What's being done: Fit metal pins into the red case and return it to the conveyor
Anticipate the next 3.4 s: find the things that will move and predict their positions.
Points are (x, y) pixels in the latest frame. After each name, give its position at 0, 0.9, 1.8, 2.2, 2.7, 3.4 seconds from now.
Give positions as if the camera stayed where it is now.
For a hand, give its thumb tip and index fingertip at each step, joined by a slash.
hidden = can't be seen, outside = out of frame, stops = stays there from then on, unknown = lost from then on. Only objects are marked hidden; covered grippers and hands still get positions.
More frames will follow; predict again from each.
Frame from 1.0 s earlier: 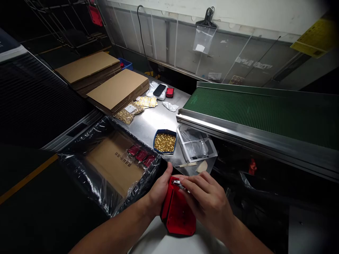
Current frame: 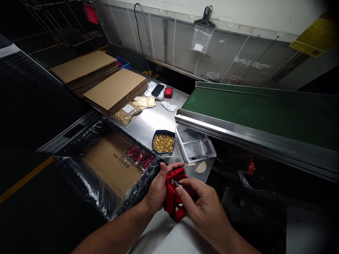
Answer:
red and black plastic case: (175, 194) (178, 193) (194, 194) (196, 193) (196, 181) (202, 182)
small metal clippers: (175, 184) (190, 183) (197, 167) (201, 163) (216, 163) (225, 159)
left hand: (161, 161)/(182, 165) (161, 157)/(183, 163) (199, 198)/(196, 178) (205, 217)/(196, 181) (190, 194)/(187, 176) (199, 188)/(190, 179)
right hand: (180, 191)/(176, 187) (194, 195)/(194, 181) (203, 164)/(199, 176) (207, 160)/(202, 173) (218, 163)/(208, 167) (224, 163)/(215, 168)

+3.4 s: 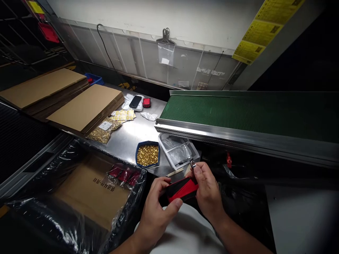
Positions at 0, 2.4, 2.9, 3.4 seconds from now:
red and black plastic case: (181, 192) (195, 173) (211, 167) (216, 178)
small metal clippers: (193, 166) (203, 180) (203, 180) hidden
orange-red air blow gun: (229, 160) (219, 161) hidden hidden
left hand: (179, 199)/(172, 191) (200, 168)/(181, 158) (218, 163)/(198, 152) (220, 174)/(204, 162)
right hand: (197, 168)/(192, 174) (226, 151)/(222, 154) unknown

